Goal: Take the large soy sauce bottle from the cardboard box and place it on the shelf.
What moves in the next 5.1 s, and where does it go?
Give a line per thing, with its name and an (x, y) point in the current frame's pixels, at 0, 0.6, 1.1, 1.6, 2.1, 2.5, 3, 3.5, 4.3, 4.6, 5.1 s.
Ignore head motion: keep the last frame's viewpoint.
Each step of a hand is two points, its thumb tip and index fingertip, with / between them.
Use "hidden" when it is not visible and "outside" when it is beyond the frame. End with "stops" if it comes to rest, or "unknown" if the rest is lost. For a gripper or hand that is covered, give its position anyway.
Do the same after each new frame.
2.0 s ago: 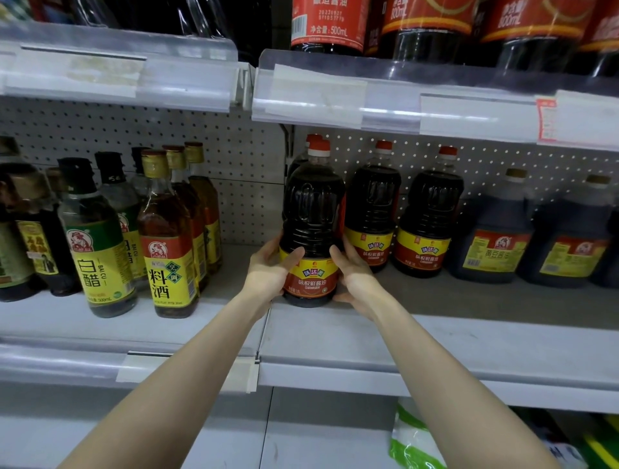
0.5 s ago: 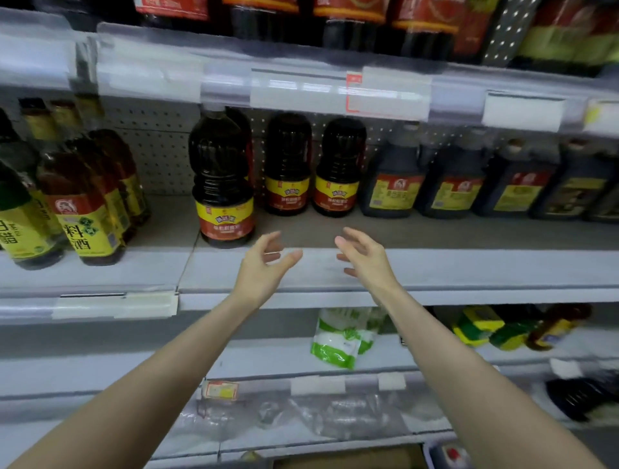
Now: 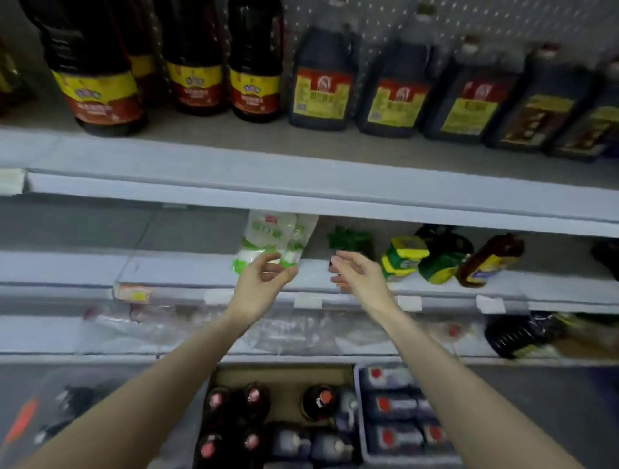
large soy sauce bottle with red cap: (319, 402) (319, 402) (319, 402) (318, 400) (315, 393) (321, 376) (326, 339) (161, 200) (121, 79) (135, 85) (146, 84)
left hand: (295, 269)/(284, 256) (306, 394)/(301, 390) (300, 413)/(298, 411) (297, 407)/(292, 407) (299, 398)/(295, 399) (312, 381)/(298, 367) (322, 354)/(310, 296) (178, 188)/(162, 113) (128, 68)/(128, 44) (142, 63)/(135, 40) (130, 97)/(122, 81)
right hand: (332, 258)/(331, 254) (334, 399)/(333, 402) (322, 413)/(323, 415) (322, 395)/(336, 402) (317, 383)/(326, 379) (322, 352)/(329, 345) (321, 269)/(316, 277) (143, 51)/(150, 26) (112, 4)/outside (129, 0)/outside (154, 76)/(198, 69)

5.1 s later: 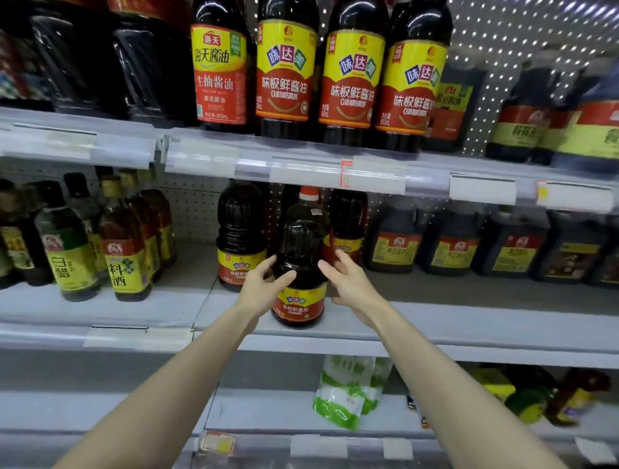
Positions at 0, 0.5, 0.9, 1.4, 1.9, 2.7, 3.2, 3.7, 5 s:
large soy sauce bottle with red cap: (303, 259) (304, 260) (303, 250) (303, 248) (303, 247) (304, 241) stops
left hand: (294, 270)/(277, 254) (288, 275)/(278, 257) (291, 263)/(276, 247) (288, 261)/(276, 242) (289, 262)/(275, 245) (292, 258)/(278, 241) (293, 254)/(279, 241) stops
right hand: (318, 258)/(334, 244) (316, 274)/(335, 254) (318, 263)/(328, 250) (313, 263)/(327, 246) (317, 262)/(325, 247) (317, 256)/(325, 242) stops

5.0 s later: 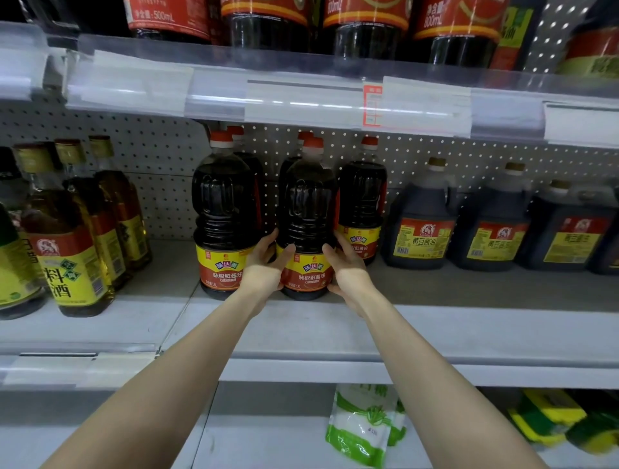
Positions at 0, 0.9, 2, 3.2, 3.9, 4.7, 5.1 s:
large soy sauce bottle with red cap: (308, 222) (310, 226) (277, 237) stops
left hand: (291, 243)/(276, 226) (290, 242)/(276, 225) (390, 331)/(361, 310) outside outside outside outside
right hand: (325, 244)/(331, 229) (324, 241)/(333, 226) (428, 318)/(423, 304) outside outside outside outside

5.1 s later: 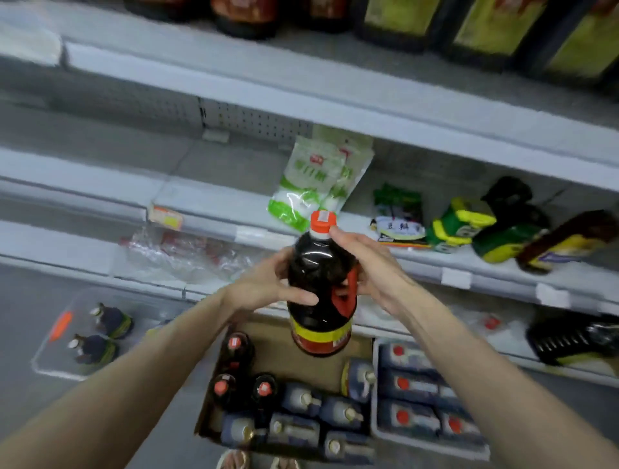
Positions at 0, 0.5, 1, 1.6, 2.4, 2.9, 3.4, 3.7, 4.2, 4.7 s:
large soy sauce bottle with red cap: (322, 285) hidden outside outside outside outside outside outside outside outside
left hand: (316, 302)/(316, 254) outside outside outside outside outside outside outside outside outside

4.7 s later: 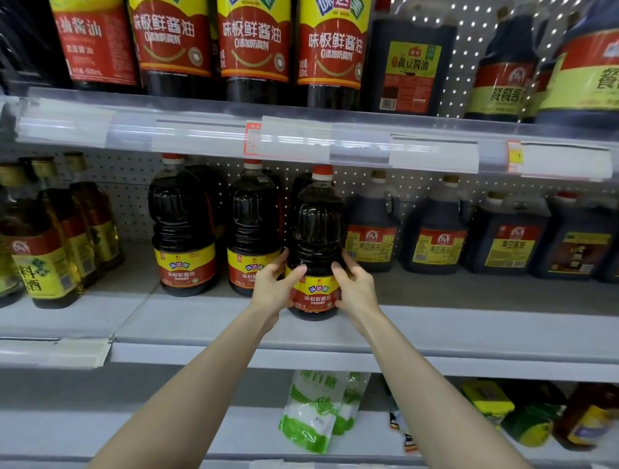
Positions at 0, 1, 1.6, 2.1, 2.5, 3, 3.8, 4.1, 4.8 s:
large soy sauce bottle with red cap: (316, 246) (317, 236) (318, 235) (318, 233) (318, 232) (318, 233) (326, 225) stops
left hand: (303, 265)/(288, 250) (305, 255)/(291, 240) (305, 252)/(293, 237) (306, 249)/(293, 235) (305, 246)/(292, 232) (304, 248)/(291, 233) (321, 287)/(304, 275) (306, 376)/(293, 359) outside
right hand: (333, 261)/(340, 247) (333, 253)/(337, 239) (332, 250)/(337, 237) (332, 248)/(338, 236) (330, 245)/(336, 233) (327, 244)/(334, 233) (348, 279)/(350, 272) (343, 349)/(341, 343) outside

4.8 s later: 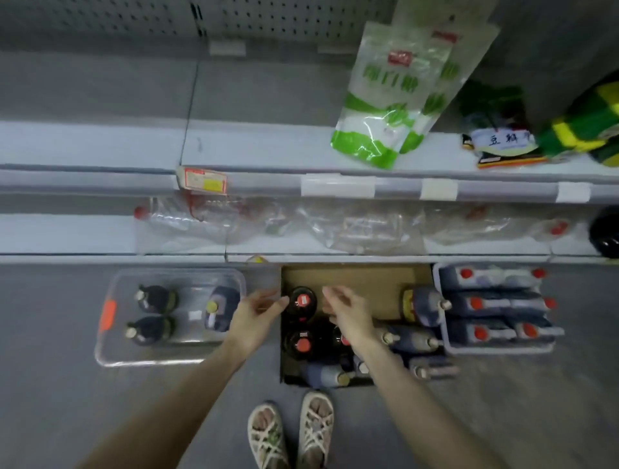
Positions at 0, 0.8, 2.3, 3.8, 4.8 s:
large soy sauce bottle with red cap: (302, 303) (298, 304) (327, 263) hidden hidden
left hand: (285, 298)/(280, 290) (276, 317)/(272, 316) (313, 275)/(308, 213) unknown
right hand: (323, 290)/(322, 290) (297, 307)/(306, 309) (342, 222)/(341, 188) unknown

